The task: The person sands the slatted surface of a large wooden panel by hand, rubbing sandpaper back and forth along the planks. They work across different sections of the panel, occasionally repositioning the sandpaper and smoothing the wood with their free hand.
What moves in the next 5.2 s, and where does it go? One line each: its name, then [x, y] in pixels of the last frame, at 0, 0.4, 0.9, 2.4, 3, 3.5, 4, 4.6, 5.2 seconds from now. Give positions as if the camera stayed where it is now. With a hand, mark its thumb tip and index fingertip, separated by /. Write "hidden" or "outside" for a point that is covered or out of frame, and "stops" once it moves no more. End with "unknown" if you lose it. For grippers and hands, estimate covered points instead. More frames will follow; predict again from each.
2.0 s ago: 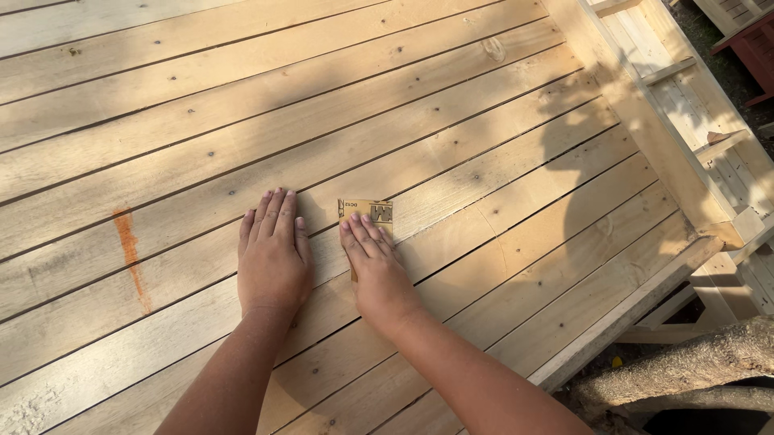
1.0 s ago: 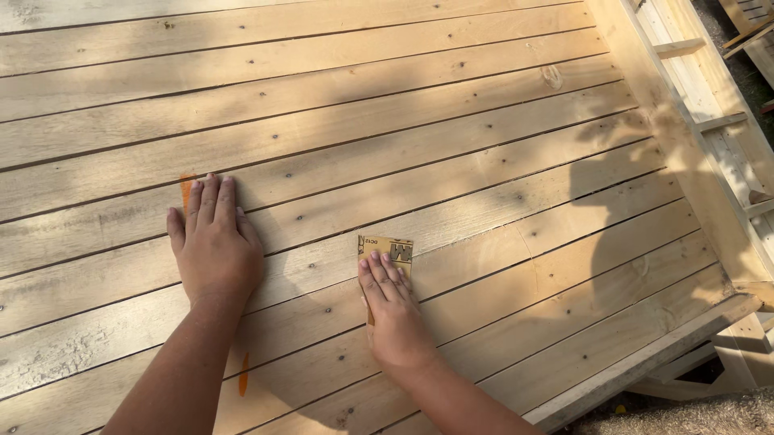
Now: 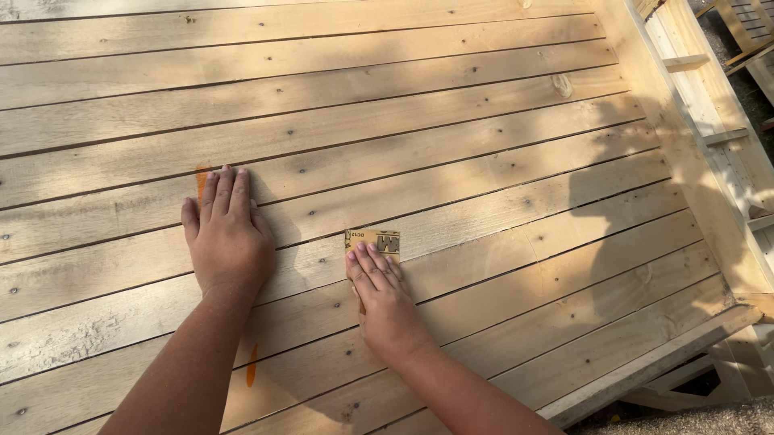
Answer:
yellow-backed sandpaper sheet: [374, 256] [366, 267] [351, 258] [490, 231] [511, 206] [525, 192] [472, 246] stops
left hand: [249, 206]/[238, 170] [247, 205]/[236, 171] [242, 205]/[232, 171] [224, 209]/[218, 181] [250, 202]/[224, 167] [337, 197]/[322, 158] [334, 197]/[319, 158] [339, 198]/[325, 158] [481, 301]/[486, 236]
right hand: [362, 289]/[350, 248] [359, 307]/[348, 270] [341, 303]/[332, 259] [463, 245]/[473, 212] [473, 228]/[484, 198] [484, 211]/[496, 181] [519, 270]/[526, 252] [610, 333]/[614, 319] [598, 319]/[617, 317]

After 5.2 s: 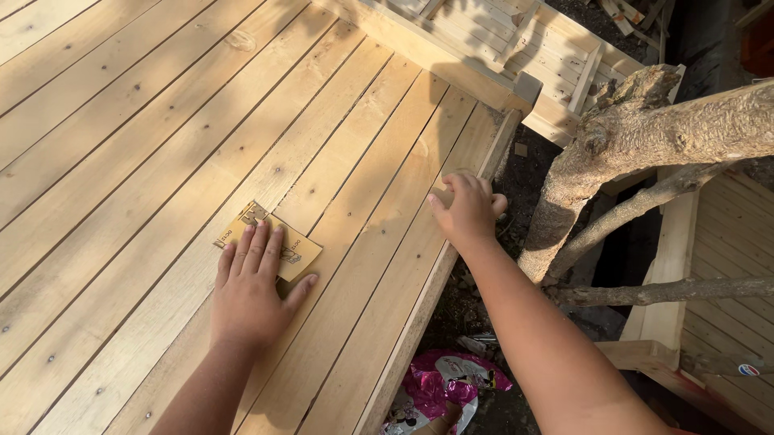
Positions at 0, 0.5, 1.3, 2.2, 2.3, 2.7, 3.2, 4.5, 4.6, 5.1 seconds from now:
yellow-backed sandpaper sheet: [269, 242] [268, 240] [250, 247] [257, 197] [248, 169] [260, 208] [255, 171] [163, 353] [148, 374] [187, 326]
left hand: [315, 273]/[274, 218] [306, 270]/[277, 223] [279, 275]/[283, 236] [284, 227]/[292, 193] [280, 189]/[284, 158] [291, 242]/[297, 207] [282, 199]/[290, 165] [196, 353]/[179, 359] [212, 356]/[183, 337] [223, 339]/[217, 300]
right hand: [433, 200]/[445, 187] [430, 188]/[431, 186] [384, 208]/[394, 176] [327, 215]/[341, 175] [329, 216]/[341, 176] [332, 214]/[341, 175] [332, 214]/[341, 175] [323, 214]/[334, 175] [315, 221]/[327, 182] [314, 224]/[326, 182]

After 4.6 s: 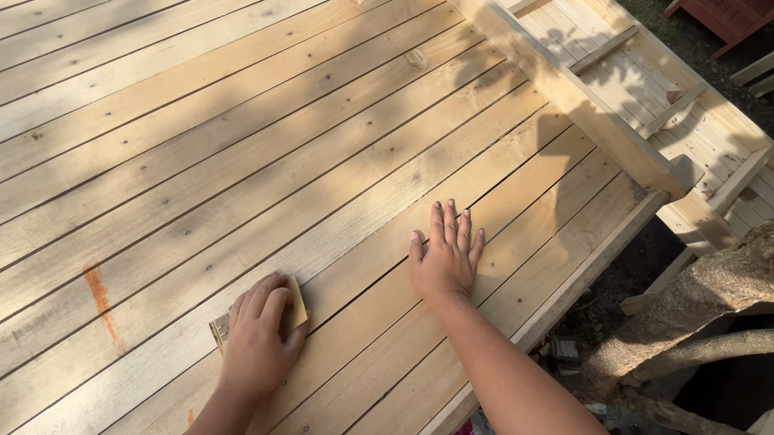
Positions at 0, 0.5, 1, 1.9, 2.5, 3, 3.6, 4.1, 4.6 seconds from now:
yellow-backed sandpaper sheet: [259, 314] [297, 287] [317, 207] [237, 309] [229, 333] [234, 330] [232, 327] [262, 329] [247, 334]
left hand: [305, 319]/[290, 294] [315, 308]/[324, 274] [343, 223]/[357, 184] [271, 308]/[256, 327] [268, 311]/[262, 331] [269, 319]/[272, 327] [274, 304]/[265, 327] [267, 333]/[271, 336] [255, 331]/[255, 331]

